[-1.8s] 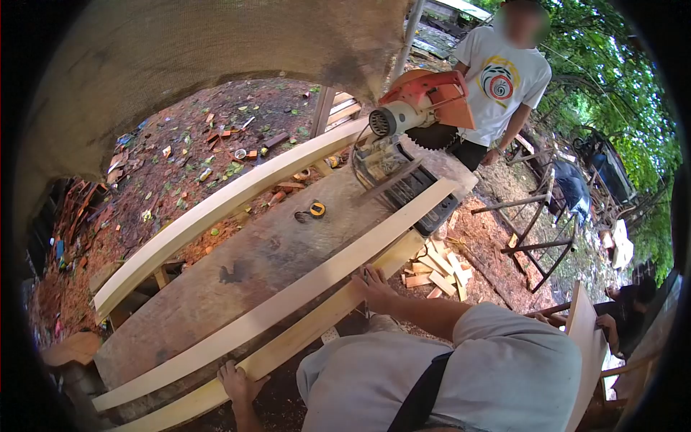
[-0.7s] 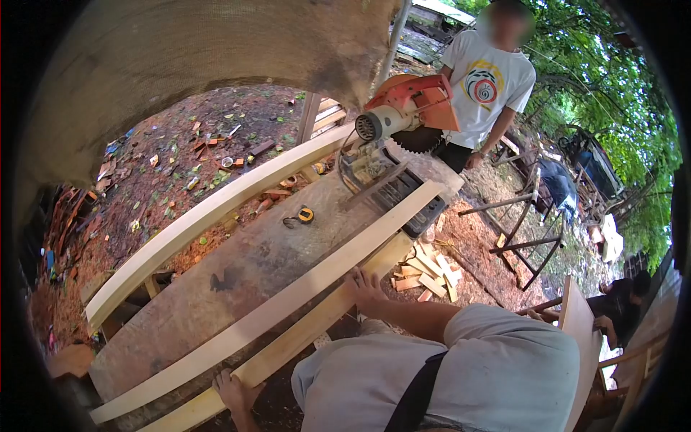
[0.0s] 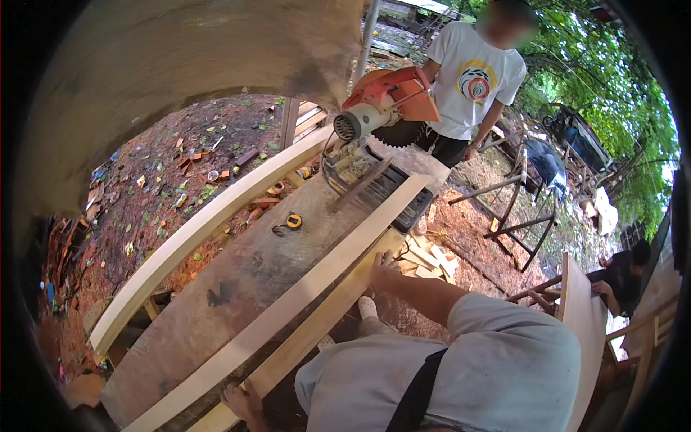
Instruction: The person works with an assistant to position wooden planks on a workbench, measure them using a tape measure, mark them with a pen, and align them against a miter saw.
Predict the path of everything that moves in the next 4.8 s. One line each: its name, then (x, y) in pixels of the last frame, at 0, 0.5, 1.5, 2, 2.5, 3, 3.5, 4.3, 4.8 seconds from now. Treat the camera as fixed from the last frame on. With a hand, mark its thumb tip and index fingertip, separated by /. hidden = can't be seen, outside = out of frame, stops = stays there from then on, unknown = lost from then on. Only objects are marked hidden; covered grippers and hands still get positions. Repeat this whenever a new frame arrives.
long pale wooden plank: (275, 318) (275, 318) (275, 318) (275, 318) (275, 318) (275, 318) (279, 312) (290, 267) (292, 266)
marker pen: hidden hidden (387, 259) (384, 259) outside (329, 324) (351, 264) (369, 214) (370, 211)
left hand: (246, 382)/(243, 391) (244, 381)/(238, 387) (243, 369)/(242, 377) (243, 369)/(243, 379) (244, 367)/(245, 378) (240, 367)/(226, 364) (228, 357)/(225, 349) (262, 304)/(254, 295) (268, 304)/(258, 294)
right hand: (377, 291)/(383, 253) (377, 275)/(380, 255) (381, 287)/(381, 254) (382, 282)/(383, 252) outside (292, 415)/(277, 408) (357, 263)/(355, 242) (375, 211)/(378, 200) (375, 210)/(377, 198)

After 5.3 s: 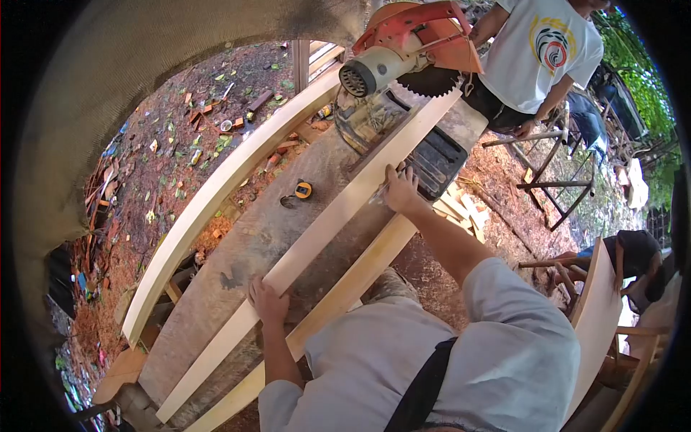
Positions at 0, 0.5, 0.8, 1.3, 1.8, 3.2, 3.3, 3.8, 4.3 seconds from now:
long pale wooden plank: (300, 256) (298, 260) (294, 262) (290, 265) (291, 270) (327, 233) (327, 231) (339, 227) (343, 227)
orange miter saw: (413, 45) (413, 45) (413, 45) (413, 45) (413, 45) (420, 73) (423, 73) (424, 78) (424, 79)
marker pen: (388, 184) (386, 185) (385, 185) (385, 182) (373, 254) (447, 63) (438, 50) (447, 65) (452, 65)
left hand: (285, 290)/(267, 282) (290, 297)/(272, 285) (289, 295)/(269, 285) (291, 291)/(272, 285) (290, 290)/(272, 280) (374, 196)/(347, 189) (373, 198)/(348, 189) (377, 195)/(353, 189) (375, 196)/(354, 194)
right hand: (388, 187)/(392, 165) (384, 193)/(391, 166) (384, 189)/(392, 164) (383, 185)/(392, 165) (374, 245)/(375, 225) (452, 63)/(450, 58) (450, 65)/(450, 60) (456, 81)/(459, 80) (458, 85)/(458, 86)

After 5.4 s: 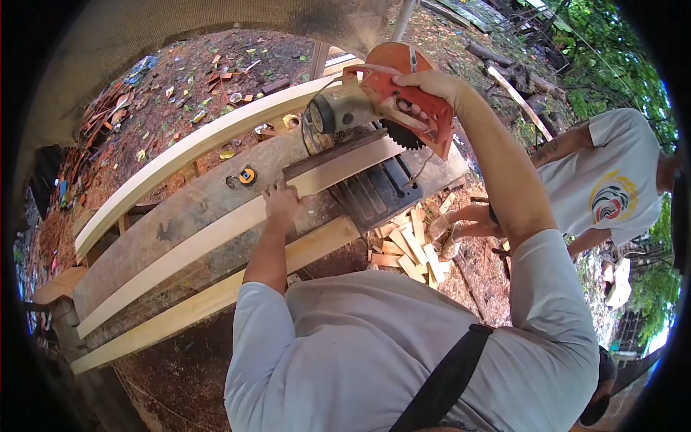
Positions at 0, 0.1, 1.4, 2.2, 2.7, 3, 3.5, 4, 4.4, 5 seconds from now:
long pale wooden plank: (248, 215) (248, 215) (250, 215) (249, 216) (249, 215) (248, 215) (249, 215) (248, 216) (252, 215) (207, 219)
orange miter saw: (389, 102) (388, 101) (393, 104) (392, 103) (392, 110) (391, 106) (393, 107) (391, 113) (390, 104) (386, 81)
marker pen: (412, 60) (413, 60) (419, 70) (412, 61) (417, 76) (415, 70) (418, 74) (423, 88) (418, 89) (499, 110)
left hand: (310, 198)/(291, 192) (311, 198)/(291, 192) (307, 200)/(292, 196) (311, 198)/(292, 194) (312, 199)/(292, 193) (312, 199)/(292, 193) (312, 199)/(291, 190) (311, 198)/(291, 190) (306, 205)/(286, 196) (263, 321)/(259, 328)
right hand: (394, 82)/(397, 98) (394, 82)/(399, 98) (400, 92)/(400, 103) (396, 80)/(401, 97) (401, 96)/(402, 108) (398, 90)/(401, 104) (400, 94)/(403, 108) (404, 109)/(405, 120) (410, 102)/(414, 109) (491, 108)/(490, 116)

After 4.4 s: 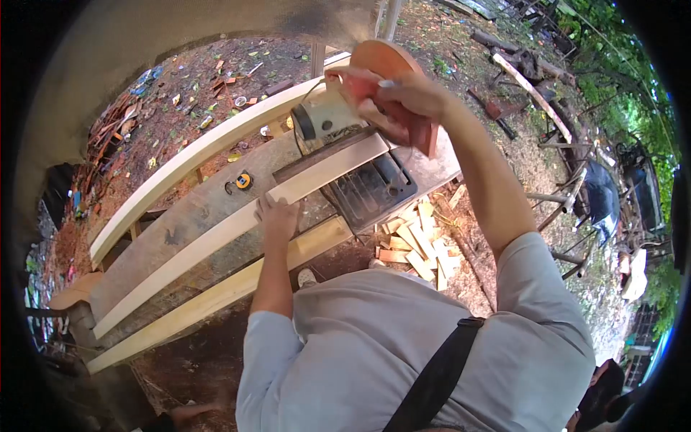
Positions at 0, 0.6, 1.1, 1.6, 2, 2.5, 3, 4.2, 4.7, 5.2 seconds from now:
long pale wooden plank: (246, 218) (217, 222) (217, 222) (217, 222) (217, 222) (217, 222) (159, 281) (138, 280) (129, 228) (146, 214)
orange miter saw: (370, 102) (362, 79) stops
marker pen: (387, 84) (492, 97) hidden hidden hidden hidden (171, 281) (97, 286) (144, 230) (204, 177)
short wooden offcut: hidden (415, 133) (407, 134) (473, 206) (437, 250) hidden hidden hidden hidden hidden
left hand: (297, 206)/(279, 199) (262, 318)/(259, 325) (330, 348)/(326, 352) (319, 344)/(318, 348) (292, 361)/(296, 363) (270, 355)/(268, 356) (255, 391)/(256, 390) (80, 345)/(83, 346) (77, 314)/(78, 312) (109, 258)/(110, 257)
right hand: (378, 99)/(386, 105) (484, 96)/(483, 104) (410, 134)/(402, 139) (467, 191)/(464, 192) (443, 240)/(441, 245) (267, 319)/(273, 317) (170, 286)/(161, 270) (105, 305)/(99, 295) (145, 209)/(133, 200) (204, 173)/(209, 155)

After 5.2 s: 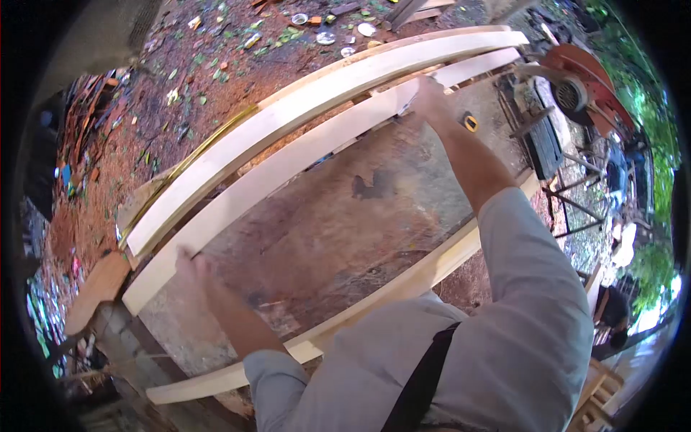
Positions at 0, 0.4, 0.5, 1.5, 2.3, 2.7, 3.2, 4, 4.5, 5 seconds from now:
long pale wooden plank: (297, 154) (289, 150) (293, 150) (317, 132) (308, 106) stops
long yellowish wooden plank: (367, 307) (367, 307) (367, 307) (367, 307) (367, 307) (353, 313) (369, 319) (376, 297) (417, 264) (432, 218)
marker pen: (408, 106) (374, 111) (369, 124) (361, 120) (352, 114) (382, 161) (405, 244) (430, 268) (475, 250) (489, 197)
left hand: (192, 247)/(187, 243) (202, 208)/(204, 207) (211, 209)/(212, 211) (195, 214)/(198, 206) (388, 293)/(377, 282) (396, 308)/(381, 301) (392, 325)/(380, 313) (331, 338)/(312, 325) (354, 327)/(338, 317) (378, 265)/(369, 254)
right hand: (412, 100)/(420, 80) (372, 108)/(379, 92) (366, 119)/(377, 100) (367, 118)/(381, 110) (364, 113)/(370, 117) (381, 152)/(385, 135) (403, 238)/(399, 223) (430, 274)/(427, 254) (474, 255)/(475, 241) (483, 207)/(485, 190)

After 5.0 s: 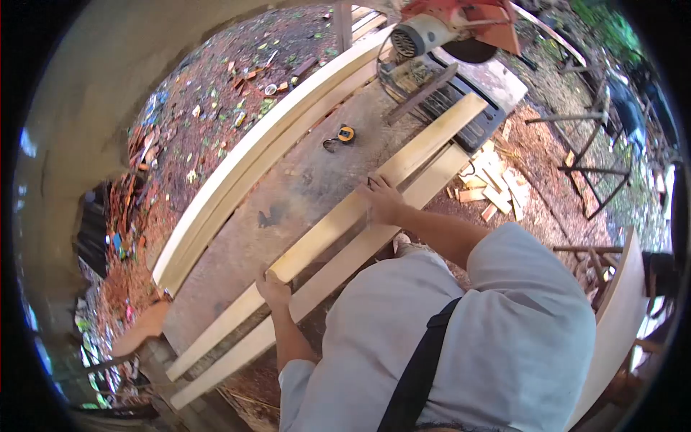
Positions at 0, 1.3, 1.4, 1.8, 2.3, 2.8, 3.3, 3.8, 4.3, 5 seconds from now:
long yellowish wooden plank: (327, 230) (309, 245) (316, 241) (325, 226) (333, 200) (327, 205) (285, 248) (270, 261) (263, 270) (261, 273)
marker pen: (371, 194) (366, 208) (366, 209) (378, 191) (382, 167) (381, 159) (376, 173) (370, 187) (349, 201) (349, 202)
left hand: (281, 276)/(270, 266) (273, 279)/(272, 270) (275, 283)/(272, 272) (284, 276)/(275, 260) (289, 258)/(269, 253) (277, 253)/(273, 246) (301, 255)/(295, 255) (439, 329)/(437, 331) (453, 306)/(453, 307) (408, 308)/(409, 313)
right hand: (370, 206)/(360, 189) (365, 201)/(363, 194) (364, 206)/(358, 196) (381, 200)/(374, 173) (385, 171)/(370, 159) (384, 164)/(369, 152) (386, 175)/(372, 157) (371, 176)/(353, 162) (348, 197)/(327, 179) (350, 197)/(333, 184)

